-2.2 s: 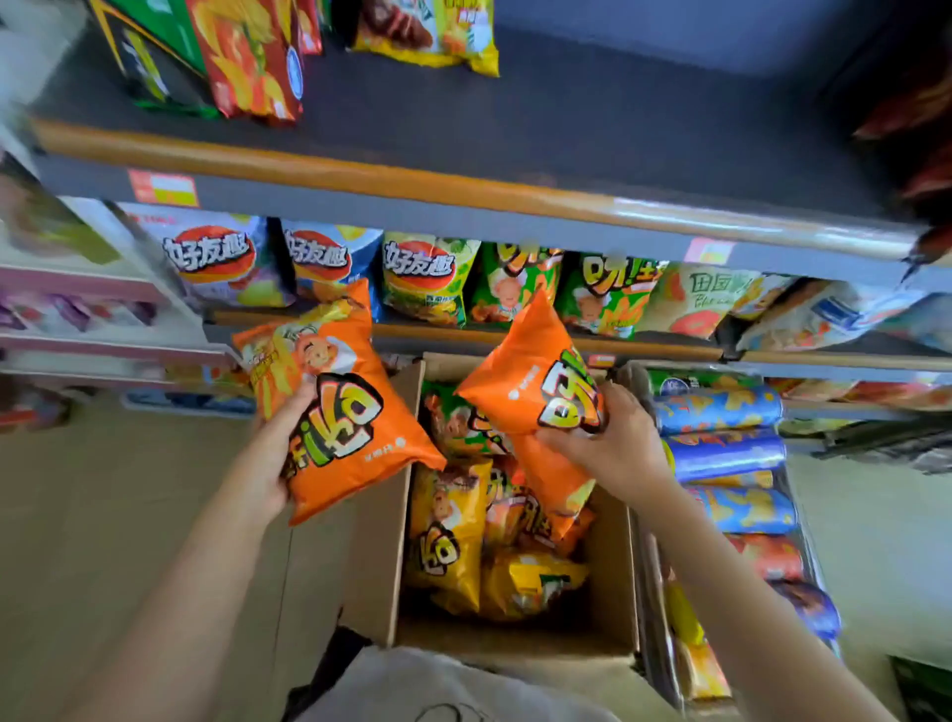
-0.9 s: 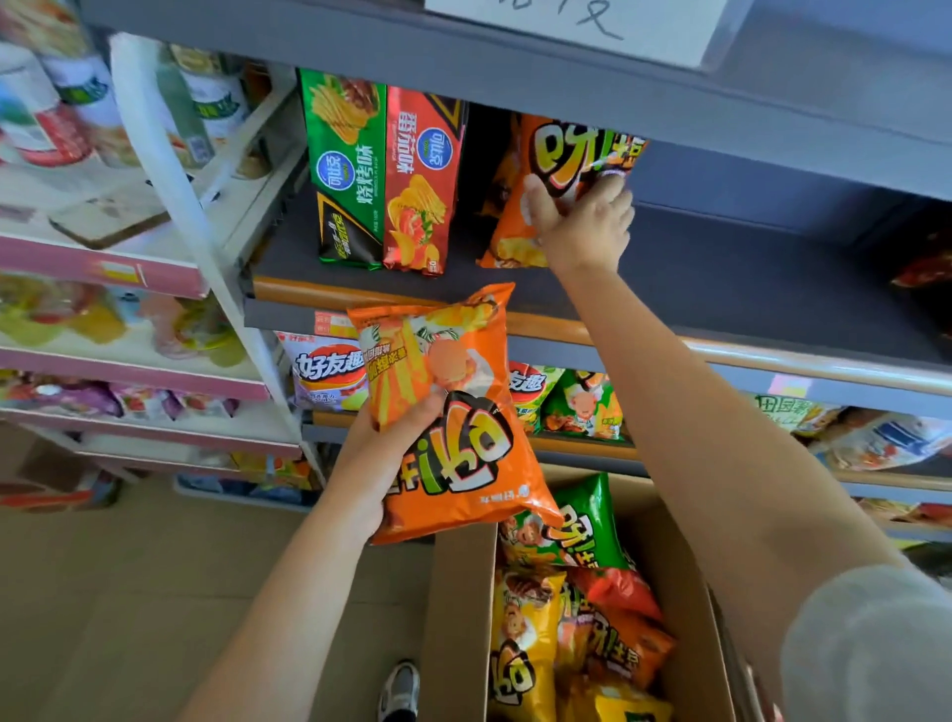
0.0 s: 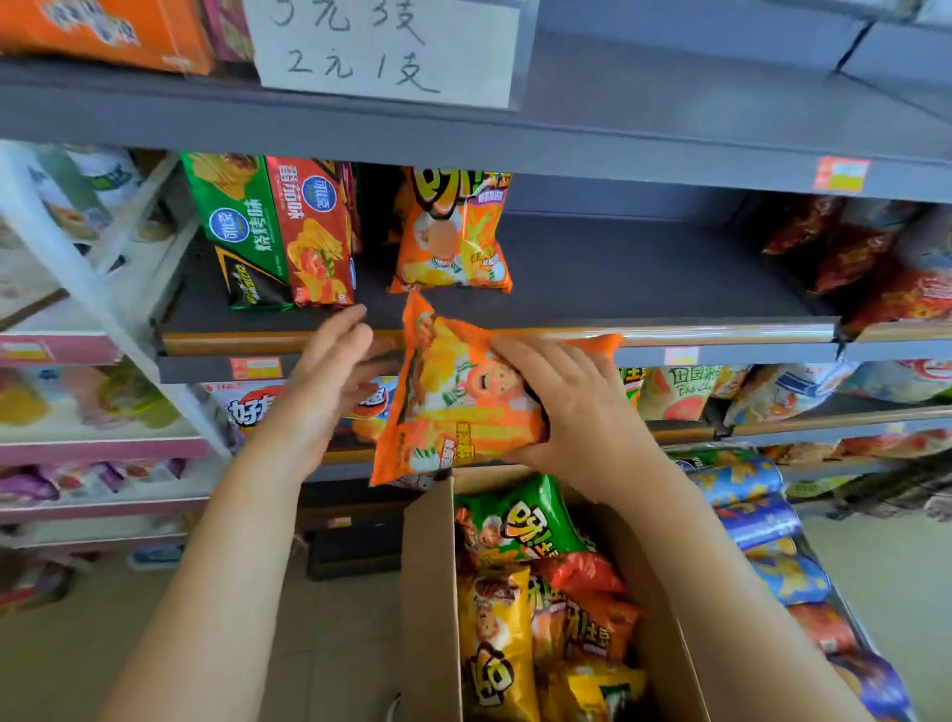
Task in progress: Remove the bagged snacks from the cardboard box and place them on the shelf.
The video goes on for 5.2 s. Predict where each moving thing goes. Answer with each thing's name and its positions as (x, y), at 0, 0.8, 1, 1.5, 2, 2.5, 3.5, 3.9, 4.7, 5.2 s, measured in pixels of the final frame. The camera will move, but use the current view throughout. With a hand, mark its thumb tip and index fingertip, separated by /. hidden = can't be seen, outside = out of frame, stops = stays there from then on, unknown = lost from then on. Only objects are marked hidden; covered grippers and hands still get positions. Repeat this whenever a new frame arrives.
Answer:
orange snack bag: (483, 395) (511, 345) (493, 266) (456, 240) stops
yellow snack bag: (595, 692) (595, 692) (595, 692) (595, 692) (595, 692) (596, 687) (510, 507) (427, 553) (432, 553) (505, 501)
yellow snack bag: (497, 643) (497, 643) (497, 643) (497, 643) (497, 643) (497, 643) (497, 643) (497, 643) (559, 571) (599, 488)
left hand: (373, 321)/(378, 303) (425, 379)/(433, 353) (397, 333)/(383, 303) (404, 363)/(377, 315) (447, 442)/(438, 411) (490, 610)/(481, 581) (458, 482)/(498, 504) (430, 540)/(399, 536) (433, 551)/(417, 535) (509, 480)/(490, 459)
right hand: (492, 449)/(498, 336) (501, 336)/(561, 323) (467, 251)/(549, 217) (416, 245)/(514, 214) (532, 372)/(558, 353) (554, 691)/(576, 652) (485, 585)/(480, 550) (516, 600)/(544, 582) (576, 581)/(579, 591) (621, 531)/(678, 465)

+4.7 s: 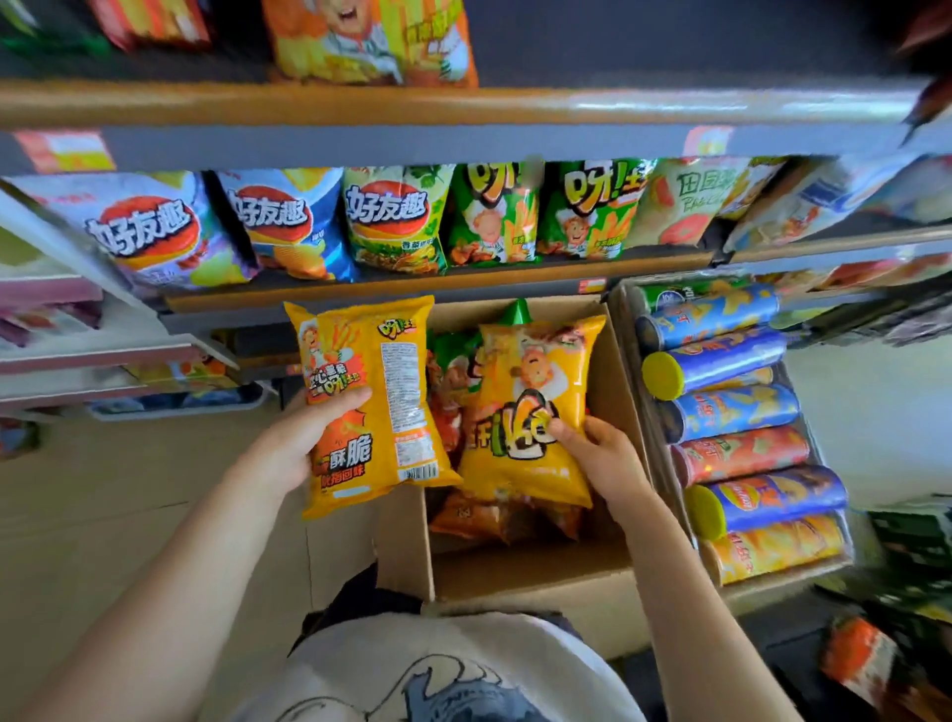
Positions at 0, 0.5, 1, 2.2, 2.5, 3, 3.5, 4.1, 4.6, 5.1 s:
yellow snack bag: (369, 402) (454, 338) (520, 384) (554, 254) (530, 249) (526, 252) (522, 256) (610, 353) (517, 481) (479, 483)
yellow snack bag: (528, 412) (581, 317) (614, 380) outside outside outside outside outside stops
left hand: (378, 398)/(367, 380) (465, 312)/(442, 287) (503, 333)/(471, 307) (508, 197)/(478, 214) (501, 195)/(464, 213) (508, 207)/(467, 217) (506, 211)/(473, 222) (583, 317)/(548, 288) (460, 428)/(460, 410) (501, 449)/(441, 459)
right hand: (546, 420)/(549, 429) (606, 369)/(683, 288) (655, 306)/(651, 315) outside outside outside outside (661, 273)/(638, 277) (553, 420)/(556, 423) (490, 445)/(488, 462)

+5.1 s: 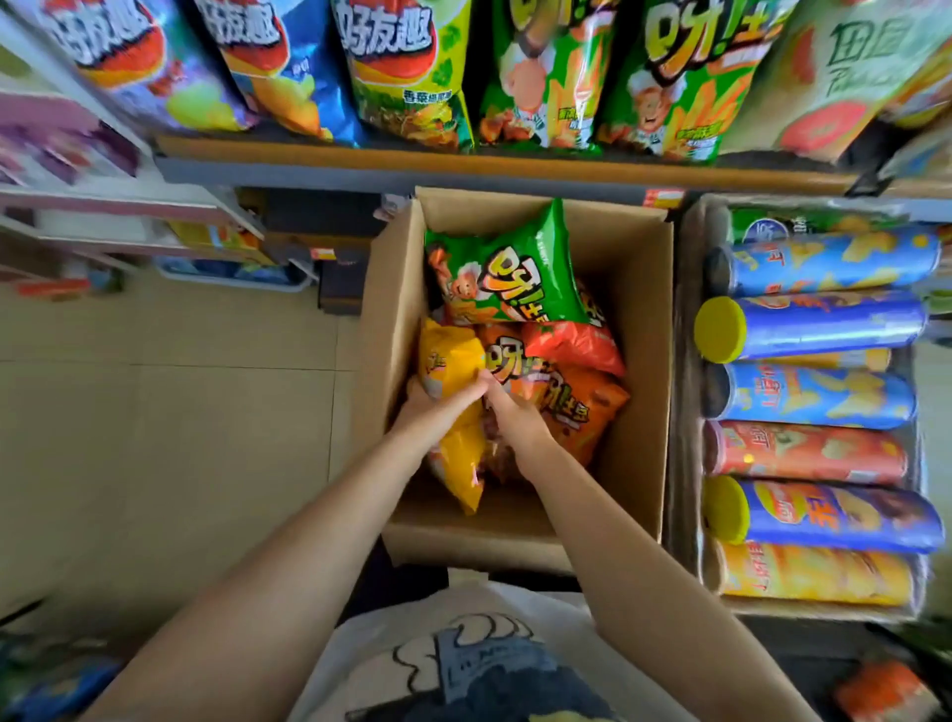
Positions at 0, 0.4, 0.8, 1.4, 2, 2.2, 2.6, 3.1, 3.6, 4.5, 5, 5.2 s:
yellow snack bag: (454, 409) (508, 244) hidden outside hidden hidden hidden hidden hidden hidden hidden hidden
green snack bag: (506, 275) (506, 275) (506, 275) (506, 275) (506, 275) (506, 275) (528, 269) (545, 243) (538, 50) outside (488, 101) (508, 120)
orange snack bag: (577, 412) (577, 412) (577, 412) (577, 412) (577, 412) (575, 420) (575, 413) (574, 398) (732, 215) hidden outside outside
left hand: (487, 377)/(430, 376) (516, 221)/(478, 172) outside outside (467, 202)/(484, 206) (481, 335)/(486, 306) (512, 327)/(488, 242) (524, 298)/(473, 256) (516, 135)/(467, 107) outside/(410, 2) (483, 32)/(422, 58) (510, 25)/(433, 69)
right hand: (478, 370)/(477, 390) (512, 296)/(588, 188) unknown

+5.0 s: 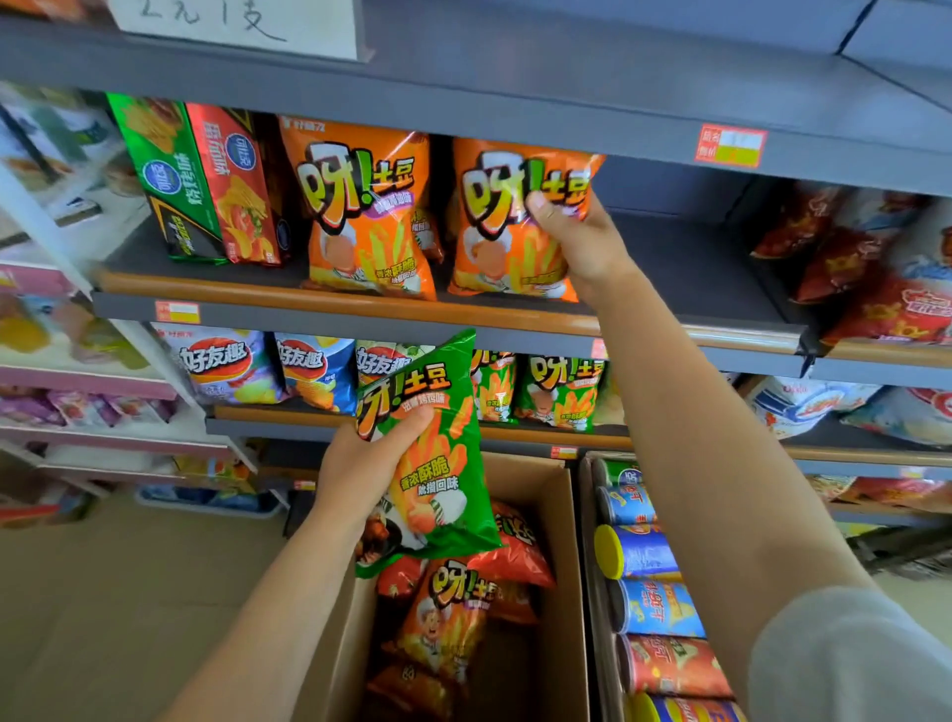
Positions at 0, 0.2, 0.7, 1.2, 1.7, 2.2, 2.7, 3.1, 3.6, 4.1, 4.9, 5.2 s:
green snack bag: (424, 454) (429, 462) (446, 466) (473, 452) (616, 434) (672, 400) (652, 216) (619, 182) (621, 192) stops
orange snack bag: (518, 220) (519, 223) (561, 225) (515, 220) stops
red snack bag: (510, 548) (510, 548) (510, 548) (510, 548) (510, 548) (510, 548) (510, 548) (510, 548) (510, 548) (504, 539) (496, 533) (603, 474)
orange snack bag: (449, 613) (449, 613) (449, 613) (449, 613) (449, 613) (449, 613) (449, 613) (449, 613) (449, 613) (449, 604) (436, 586) (437, 526)
left hand: (429, 407)/(404, 402) (439, 411)/(409, 407) (458, 422)/(426, 408) (480, 414)/(433, 408) (632, 419)/(587, 396) (617, 350)/(630, 351) (558, 359)/(555, 298) (554, 356)/(557, 294) (555, 362)/(560, 305) (429, 595)/(428, 610) (453, 572)/(448, 570) (454, 499)/(430, 476)
right hand: (518, 204)/(530, 198) (515, 235)/(526, 220) (566, 220)/(577, 200) (598, 274)/(618, 269) (642, 462)/(643, 428) (680, 414)/(755, 346) (661, 211)/(719, 164) (621, 194)/(680, 153) (626, 215)/(643, 220) (487, 552)/(489, 585) (528, 540)/(515, 539) (631, 490)/(642, 479)

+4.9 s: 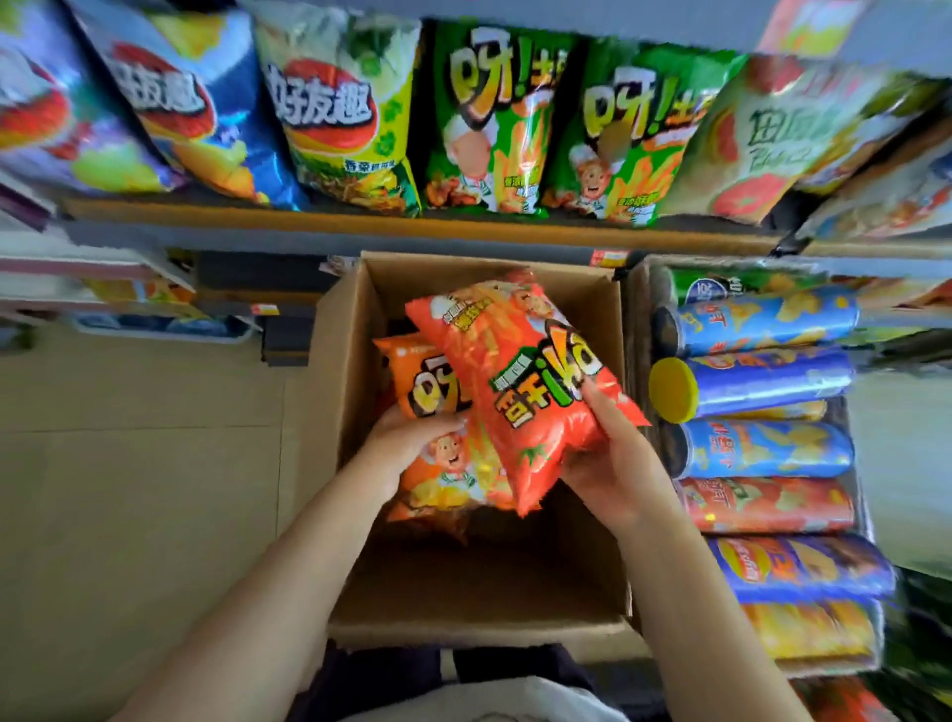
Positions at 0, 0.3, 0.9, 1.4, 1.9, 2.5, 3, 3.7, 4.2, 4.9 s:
red snack bag: (528, 380) (785, 307) hidden hidden outside hidden outside hidden hidden hidden
orange snack bag: (443, 429) (443, 375) (669, 268) (677, 321) (632, 342) (612, 316) (616, 311) (668, 275) outside outside
left hand: (466, 421)/(459, 419) (476, 351)/(427, 308) (820, 207)/(710, 169) (795, 279)/(715, 232) (706, 299)/(643, 257) (654, 267)/(597, 237) (676, 265)/(593, 240) (715, 240)/(629, 198) outside outside
right hand: (575, 388)/(550, 381) (881, 345)/(831, 310) unknown

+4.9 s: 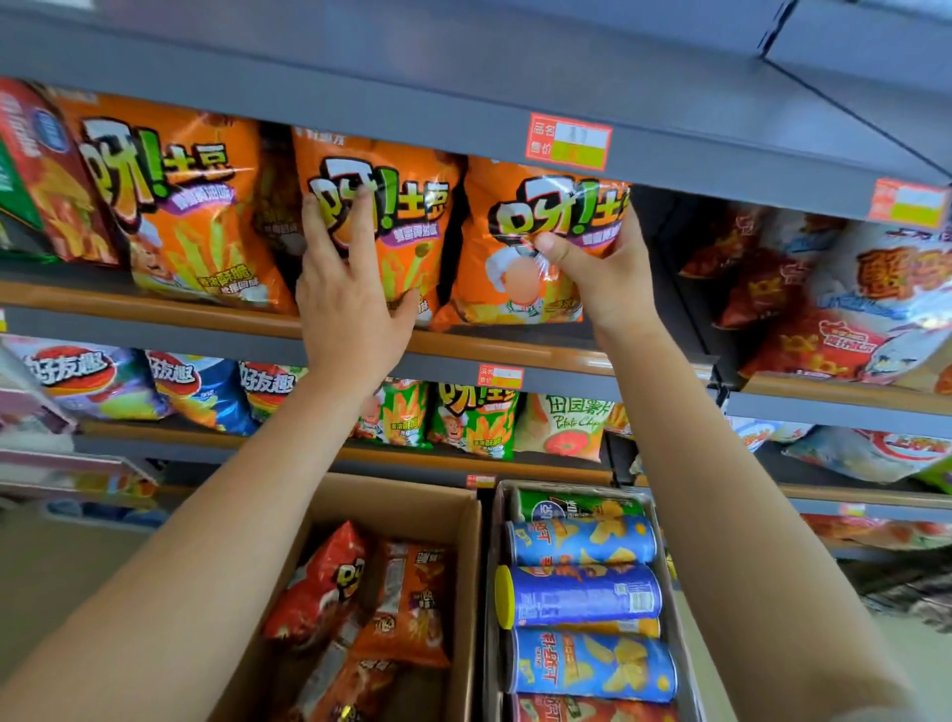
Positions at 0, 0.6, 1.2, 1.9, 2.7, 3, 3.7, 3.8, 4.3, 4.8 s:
orange snack bag: (408, 603) (408, 603) (398, 590) (371, 559) (606, 615) (639, 612) (667, 573) (688, 559) (720, 280) (696, 260)
orange snack bag: (345, 677) (345, 677) (340, 679) (355, 674) (414, 554) (534, 607) (559, 564) (569, 541) (612, 444) (602, 440)
left hand: (415, 292)/(360, 195) (391, 374)/(361, 323) (337, 655)/(329, 673) (363, 650)/(359, 654) (434, 568)/(402, 511) (568, 629)/(516, 530) (598, 559)/(518, 474) (604, 540)/(525, 454) (599, 423)/(563, 394) (587, 422)/(555, 401)
right hand: (537, 251)/(574, 208) (544, 364)/(551, 354) (385, 615)/(413, 638) (407, 556)/(394, 588) (699, 516)/(690, 559) (737, 514)/(715, 555) (655, 560)/(665, 473) (670, 523)/(654, 479) (717, 212)/(757, 205) (669, 249)/(743, 220)

